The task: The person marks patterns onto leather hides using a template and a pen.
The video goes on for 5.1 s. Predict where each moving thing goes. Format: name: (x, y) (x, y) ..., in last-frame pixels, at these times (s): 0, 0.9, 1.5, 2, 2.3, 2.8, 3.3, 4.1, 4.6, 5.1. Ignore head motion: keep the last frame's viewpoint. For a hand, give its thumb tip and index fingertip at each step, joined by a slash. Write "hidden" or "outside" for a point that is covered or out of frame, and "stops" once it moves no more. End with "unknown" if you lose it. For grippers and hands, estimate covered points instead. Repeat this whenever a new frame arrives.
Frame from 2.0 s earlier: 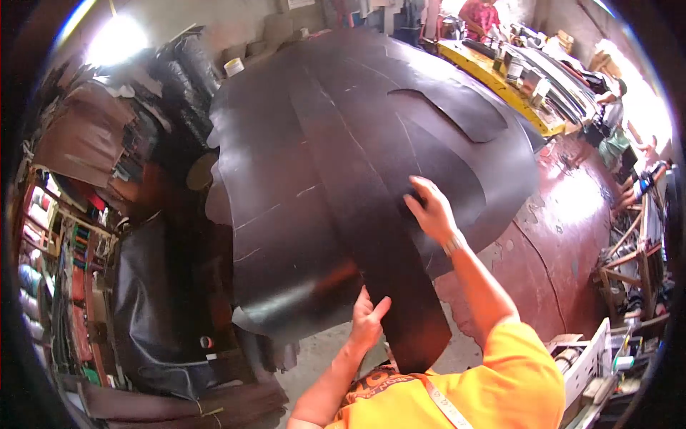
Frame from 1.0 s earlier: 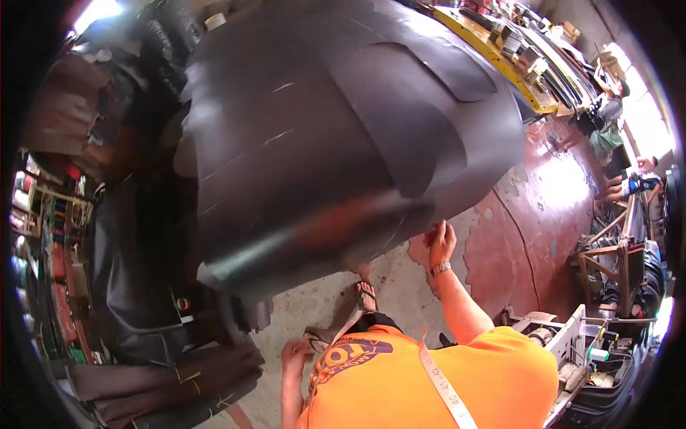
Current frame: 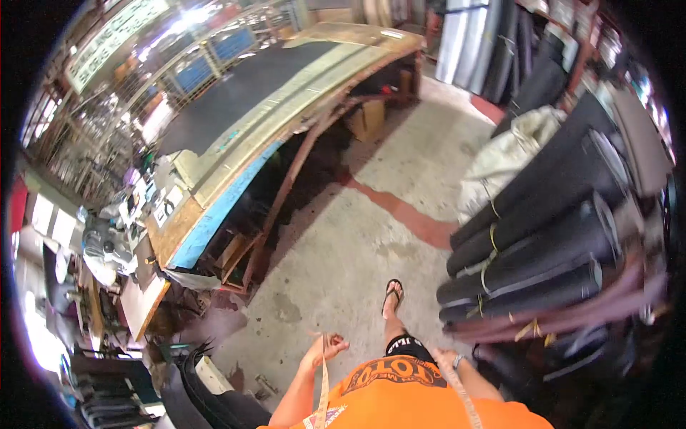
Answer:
teal utility knife: hidden (230, 137) (285, 78) (327, 43) (342, 42) (361, 41) stops
large black leather hide: (236, 94) (236, 94) (236, 94) (236, 94) (236, 94) (262, 92) (268, 88) (263, 92) (260, 100) (259, 105)
left hand: (347, 345)/(341, 341) (235, 136)/(229, 131) (230, 127)/(230, 126) (329, 44)/(328, 40) (317, 59)/(311, 59) (276, 96)/(276, 98) (272, 91)/(276, 92) (280, 94)/(285, 97) (285, 94)/(290, 96) (286, 94)/(292, 94)
right hand: (429, 359)/(429, 356) (415, 180)/(413, 180) (363, 84)/(366, 88) (328, 44)/(323, 46) (355, 44)/(356, 46) (362, 42)/(369, 42) (334, 51)/(335, 55) (332, 59)/(335, 62) (337, 60)/(341, 64) (338, 61)/(341, 63)

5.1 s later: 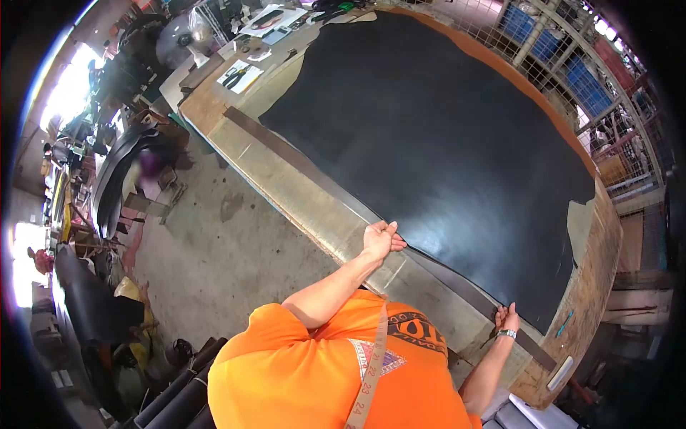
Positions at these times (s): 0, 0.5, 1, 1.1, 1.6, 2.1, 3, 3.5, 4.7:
large black leather hide: (439, 150) (436, 150) (435, 153) (435, 154) (430, 153) (427, 151) (489, 211) (489, 198) (449, 175)
left hand: (395, 221)/(396, 232) (399, 221)/(400, 232) (389, 226)/(391, 236) (389, 227)/(390, 236) (392, 225)/(392, 236) (388, 230)/(390, 240) (365, 214)/(364, 221) (370, 219)/(368, 221) (391, 234)/(390, 239)
right hand: (514, 301)/(507, 307) (513, 302)/(508, 308) (513, 305)/(508, 310) (513, 305)/(508, 312) (512, 307)/(507, 311) (513, 308)/(508, 312) (499, 307)/(492, 313) (506, 316)/(492, 313) (509, 319)/(499, 320)

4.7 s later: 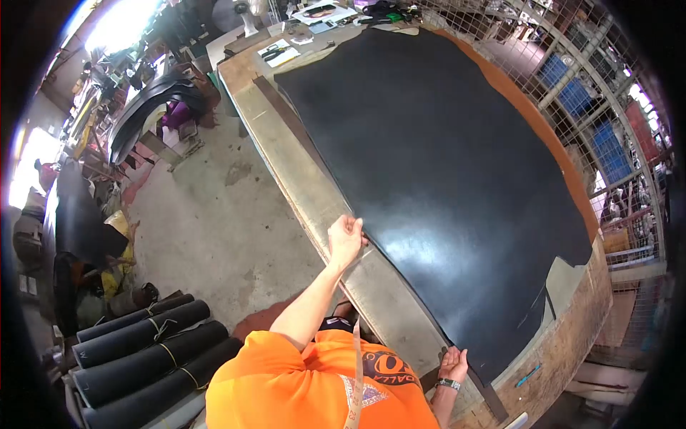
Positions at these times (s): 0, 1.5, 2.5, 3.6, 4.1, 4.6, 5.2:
large black leather hide: (439, 182) (481, 237) (495, 261) (488, 251) (459, 198) (430, 154) (460, 205)
long metal ruler: (381, 254) (381, 254) (381, 284) (386, 277) (375, 249) (349, 192) (441, 305)
left hand: (363, 215)/(362, 221) (348, 212)/(349, 219) (451, 347)/(442, 342) (416, 349)/(411, 338) unknown
right hand: (468, 348)/(458, 347) (460, 349)/(450, 348) (490, 408)/(493, 406) (476, 424)/(493, 411) unknown

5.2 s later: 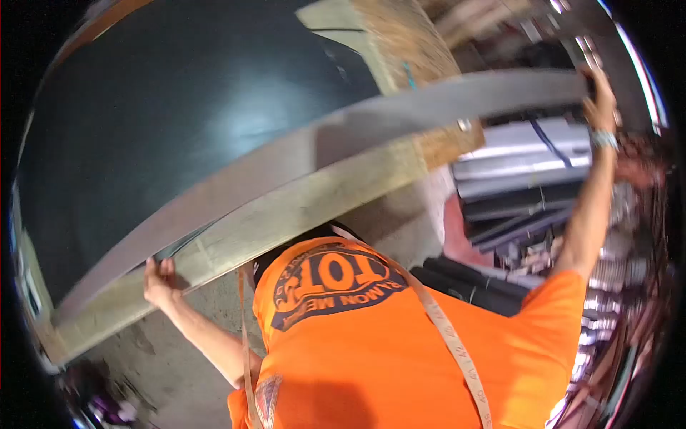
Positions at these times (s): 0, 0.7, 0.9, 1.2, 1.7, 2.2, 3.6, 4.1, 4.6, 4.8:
large black leather hide: (182, 107) (262, 83) (262, 83) (262, 83) (262, 83) (253, 59) (276, 88) (179, 128) stops
long metal ruler: (273, 166) (285, 188) (298, 182) (276, 190) (274, 198) (272, 204) (274, 205) (272, 205) (223, 220) (254, 211)
left hand: (151, 258)/(155, 258) (305, 195)/(289, 188) (355, 167)/(342, 149) (366, 158)/(355, 149) (393, 148)/(383, 140) (390, 146)/(381, 138) (388, 149)/(378, 141) (383, 152)/(376, 141) (256, 169)/(229, 158) (148, 195)/(119, 199)
right hand: (595, 96)/(588, 64) (435, 140)/(425, 128) (438, 142)/(425, 127) (430, 139)/(422, 127) (391, 107)/(386, 92) (372, 79)/(372, 82) (374, 80)/(379, 88) (402, 130)/(396, 121) (387, 150)/(383, 136) (381, 147)/(383, 135)

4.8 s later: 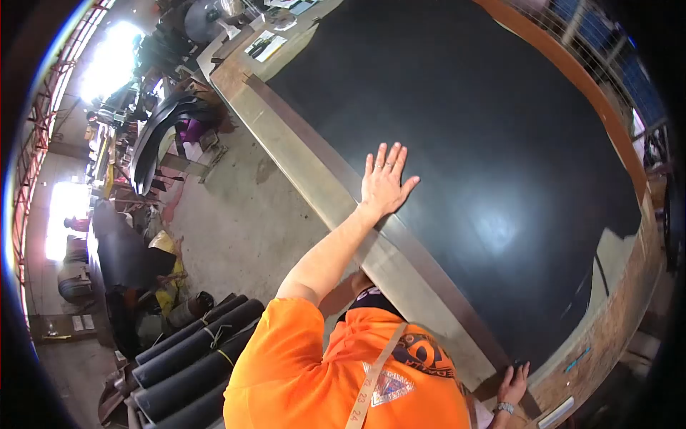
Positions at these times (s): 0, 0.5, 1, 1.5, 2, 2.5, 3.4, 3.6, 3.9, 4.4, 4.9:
teal utility knife: (577, 359) (577, 359) (577, 359) (577, 359) (581, 357) (575, 348) (574, 412) (565, 415) (569, 404) (570, 402) (574, 400)
left hand: (417, 180)/(402, 147) (307, 70)/(280, 66) (303, 75)/(281, 67) (441, 192)/(434, 152) (486, 338)/(498, 313) (484, 339)/(496, 312) (519, 398)/(528, 384) stops
right hand: (511, 369)/(523, 365) (522, 340)/(525, 357) (514, 342)/(513, 365) (511, 346)/(514, 364) (579, 365)/(577, 367) (579, 347)/(579, 352) (575, 417)/(578, 412) (566, 424)/(573, 417) (568, 412)/(572, 405) (563, 413)/(568, 407) (570, 412)/(573, 404)

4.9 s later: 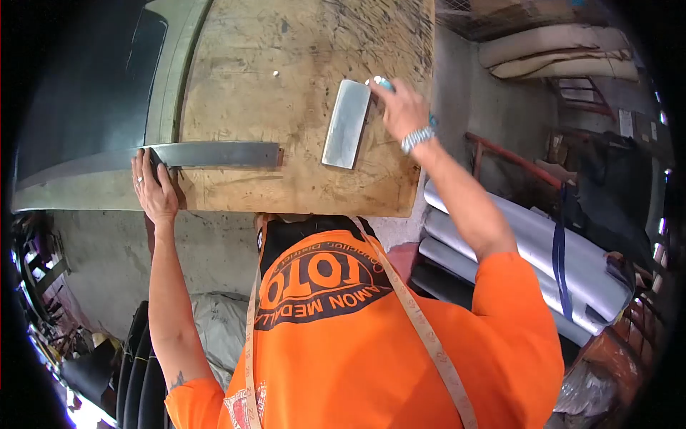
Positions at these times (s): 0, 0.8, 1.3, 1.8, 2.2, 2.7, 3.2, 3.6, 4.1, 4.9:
teal utility knife: (394, 92) (384, 114) (378, 127) (378, 122) (374, 96) (372, 106) (370, 115) (381, 89) (369, 98) (371, 123)
left hand: (160, 165)/(147, 148) (159, 169)/(147, 158) (160, 168)/(143, 155) (152, 174)/(137, 161) (160, 164)/(147, 148) (160, 171)/(144, 158) (160, 169)/(144, 157) (161, 170)/(145, 156) (159, 164)/(146, 150) (158, 170)/(142, 157)
right hand: (391, 106)/(373, 90) (368, 125)/(370, 120) (366, 115)/(382, 123) (366, 116)/(377, 123) (367, 102)/(381, 111) (372, 99)/(378, 106) (359, 123)/(366, 125) (361, 91)/(369, 97) (361, 95)/(370, 105) (374, 124)/(359, 110)

